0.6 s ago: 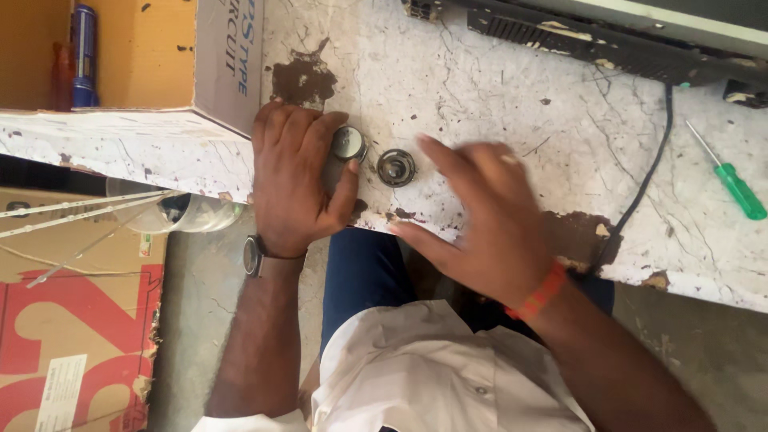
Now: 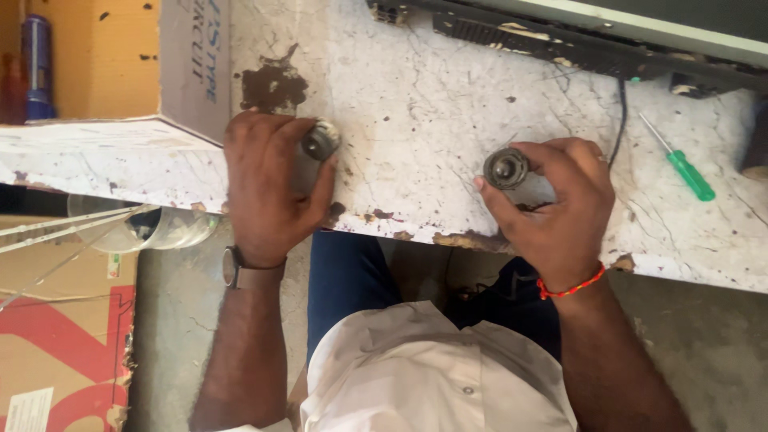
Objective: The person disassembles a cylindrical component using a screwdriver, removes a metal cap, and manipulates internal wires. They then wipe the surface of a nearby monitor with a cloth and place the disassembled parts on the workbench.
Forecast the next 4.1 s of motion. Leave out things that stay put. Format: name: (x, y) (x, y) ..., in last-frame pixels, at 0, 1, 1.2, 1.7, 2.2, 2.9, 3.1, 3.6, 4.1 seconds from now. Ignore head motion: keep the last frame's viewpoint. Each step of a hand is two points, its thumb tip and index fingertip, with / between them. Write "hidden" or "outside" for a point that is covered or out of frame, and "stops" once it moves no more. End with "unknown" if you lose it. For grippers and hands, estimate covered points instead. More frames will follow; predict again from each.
small round metal speaker: (319, 142) (446, 146) (431, 135) (458, 111) stops
small round metal speaker: (505, 168) (512, 158) (509, 157) (503, 157) stops
left hand: (330, 158)/(308, 122) (423, 163)/(441, 109) (418, 156)/(421, 97) (385, 217)/(344, 157) (306, 307)/(272, 266) (310, 369)/(295, 339) (312, 365)/(299, 337) (299, 375)/(294, 347) (251, 419)/(266, 374)
right hand: (486, 181)/(513, 154) (500, 177)/(527, 131) (495, 181)/(526, 120) (492, 180)/(525, 115) (483, 182)/(512, 163) (488, 169)/(517, 149) (481, 167)/(516, 134) (536, 251)/(624, 177) (561, 230)/(617, 195)

